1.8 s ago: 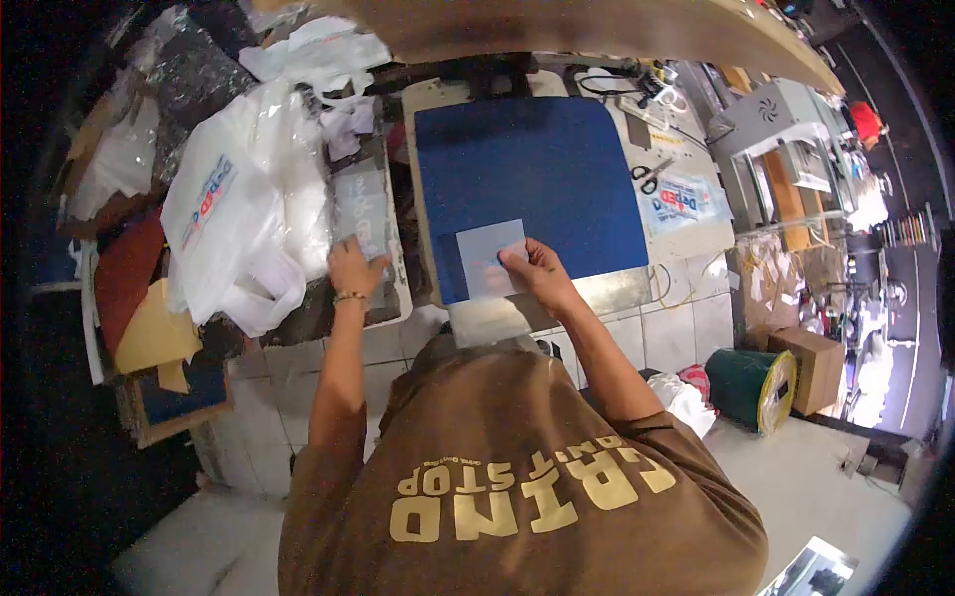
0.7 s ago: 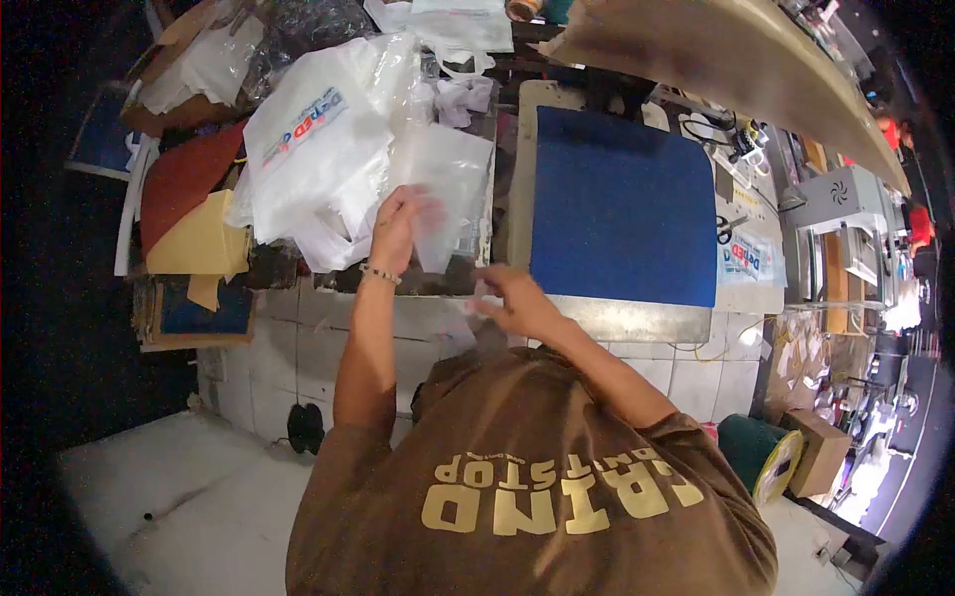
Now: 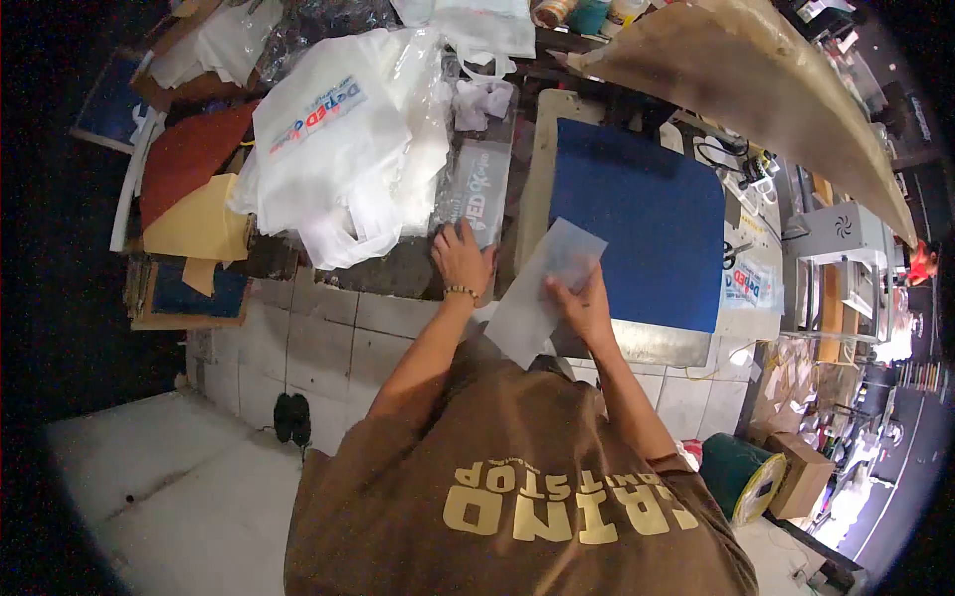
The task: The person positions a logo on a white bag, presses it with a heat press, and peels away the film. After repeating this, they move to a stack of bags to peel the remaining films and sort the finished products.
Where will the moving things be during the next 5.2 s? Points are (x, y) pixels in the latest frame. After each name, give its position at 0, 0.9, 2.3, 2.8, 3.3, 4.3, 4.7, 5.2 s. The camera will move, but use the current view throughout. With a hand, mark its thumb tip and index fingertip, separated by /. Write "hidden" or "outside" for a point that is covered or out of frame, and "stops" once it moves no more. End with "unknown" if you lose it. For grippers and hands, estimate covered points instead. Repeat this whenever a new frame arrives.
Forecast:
blank translucent film sheet: (545, 292) hidden (489, 291) hidden hidden hidden hidden hidden
DepED logo transfer film: (479, 191) (469, 234) (449, 249) (491, 261) (596, 312) (480, 231) stops
white tote bag with printed logo: (328, 128) (328, 128) (328, 128) (328, 128) (328, 128) (328, 128) (328, 128) (275, 132)
left hand: (490, 244)/(461, 215) (426, 259)/(437, 242) (362, 260)/(361, 260) (404, 270)/(404, 274) (499, 228)/(491, 198) (467, 224)/(452, 216) (430, 192)/(405, 163) (254, 98)/(236, 92)
right hand: (550, 274)/(569, 249) (472, 222)/(468, 220) (506, 240)/(498, 229) (517, 248)/(516, 234) (633, 295)/(678, 264) (538, 218)/(555, 195) (568, 257)/(580, 265) (560, 249)/(575, 257)

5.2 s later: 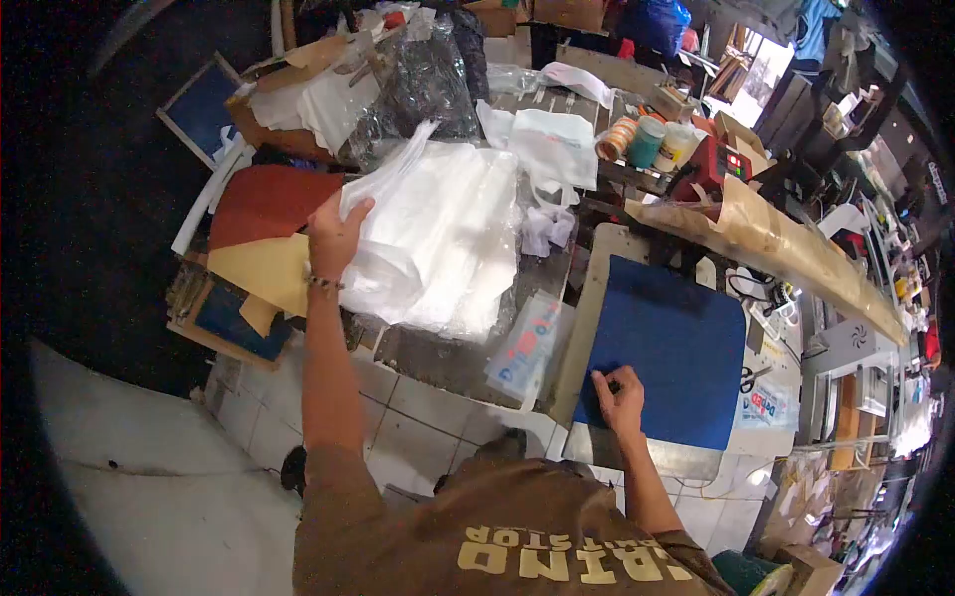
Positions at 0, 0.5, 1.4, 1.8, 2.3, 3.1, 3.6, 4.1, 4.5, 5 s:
white tote bag with printed logo: (376, 223) (398, 259) (409, 273) (434, 306) (338, 240) (276, 250) (268, 240) stops
stack of plain white bags: (455, 238) (455, 238) (455, 238) (455, 238) (455, 238) (455, 238) (376, 199) (333, 165) (425, 229) (446, 243)
plain white tote bag: hidden hidden hidden hidden hidden hidden hidden hidden (437, 233) (450, 187)
left hand: (369, 192)/(352, 179) (408, 268)/(396, 284) (362, 297)/(347, 300) (375, 324)/(369, 322) (279, 274)/(266, 267) (241, 234)/(231, 224) (365, 217)/(349, 212) (298, 192)/(304, 192) (372, 215)/(364, 212) (401, 168)/(395, 160)
right hand: (598, 372)/(609, 379) (486, 270)/(476, 290) (474, 293)/(483, 287) (486, 353)/(490, 327) (382, 302)/(399, 273) (405, 242)/(448, 211) (412, 224)/(467, 209) (347, 191)/(397, 165) (470, 227)/(511, 218) (505, 259)/(509, 265)

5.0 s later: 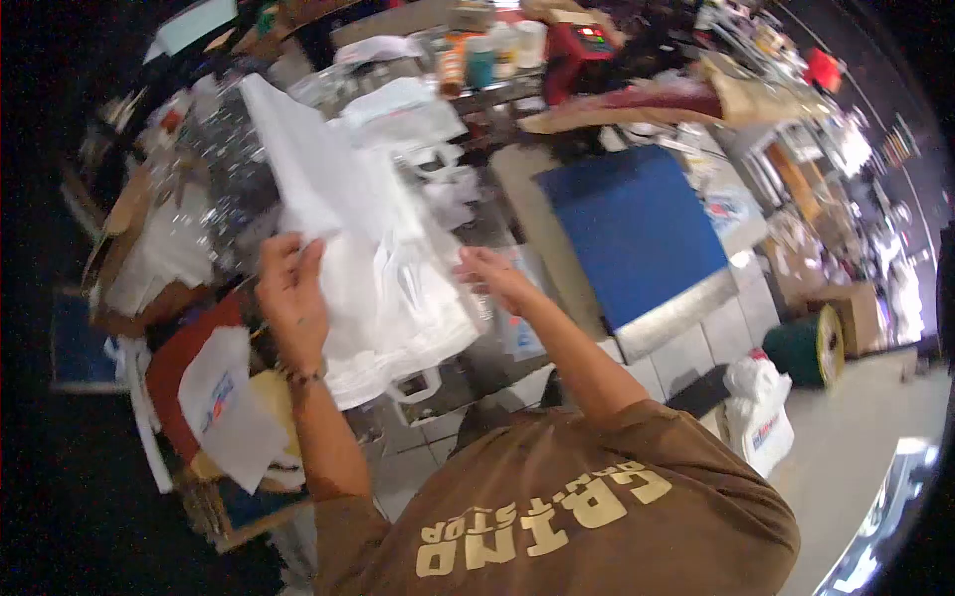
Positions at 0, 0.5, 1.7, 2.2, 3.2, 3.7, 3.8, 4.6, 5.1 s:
plain white tote bag: (358, 223) (573, 327) (643, 244) (634, 243) (642, 237) stops
black-handled scissors: (701, 194) (701, 194) (701, 194) (701, 194) (695, 193) (689, 184) (684, 179) (678, 155) (678, 155)
left hand: (314, 243)/(301, 240) (619, 355)/(612, 333) (616, 219)/(590, 207) (608, 222)/(573, 202) (670, 235)/(653, 211) (671, 233)/(655, 211) unknown
right hand: (461, 249)/(459, 251) (612, 312)/(582, 316) (713, 304)/(709, 313) (686, 236)/(691, 212) (695, 197)/(691, 188) (688, 192)/(690, 168) (686, 188)/(688, 165) (721, 209)/(721, 188) (721, 208)/(719, 191)

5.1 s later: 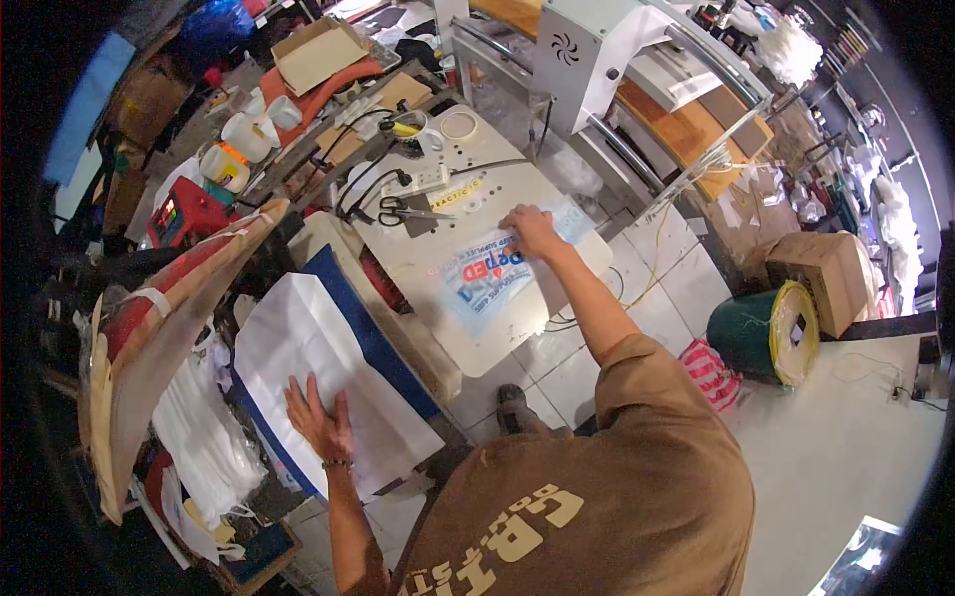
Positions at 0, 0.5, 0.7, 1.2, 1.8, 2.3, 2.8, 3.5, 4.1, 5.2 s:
small DepED film piece: (558, 223) (491, 174) stops
DepED logo transfer film: hidden (498, 267) (498, 267) (508, 266) (505, 273) (371, 454) (346, 407) (331, 391) (325, 398) (318, 398)
right hand: (508, 253)/(502, 225) (514, 168)/(519, 169) (504, 166)/(514, 166) (513, 244)/(534, 221) (528, 252)/(525, 245) (424, 465)/(395, 485) (393, 407)/(360, 421) (371, 370)/(365, 348) (363, 368)/(352, 357) (355, 366)/(346, 358)

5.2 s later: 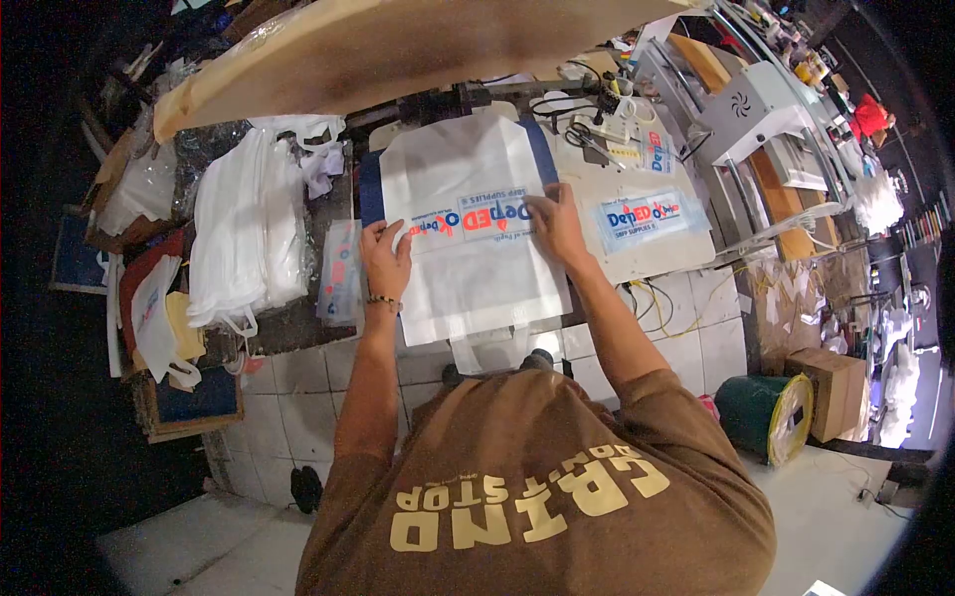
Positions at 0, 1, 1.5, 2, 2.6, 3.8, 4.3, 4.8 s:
heat press upper platen with handle: (410, 57) (410, 57) (427, 83) (443, 111) (468, 230) (468, 237) (473, 229) (473, 230)
right hand: (532, 207)/(528, 197) (473, 253)/(469, 224) unknown

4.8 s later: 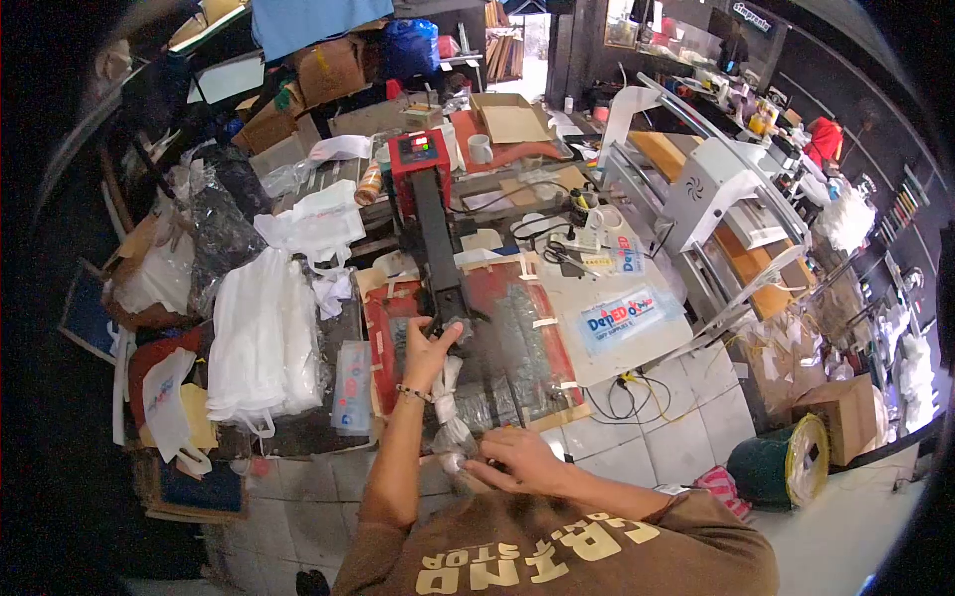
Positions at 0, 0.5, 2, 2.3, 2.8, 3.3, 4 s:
left hand: (460, 323)/(432, 317) (459, 322)/(429, 320) (458, 322)/(429, 320) (457, 322)/(429, 320) (457, 322)/(427, 319) (456, 322)/(428, 317) (414, 359)/(407, 328)
right hand: (474, 463)/(487, 457) (470, 467)/(479, 454) (466, 469)/(480, 457) (466, 470)/(480, 457) (466, 469)/(481, 457) (465, 469)/(483, 458) (504, 350)/(509, 316)

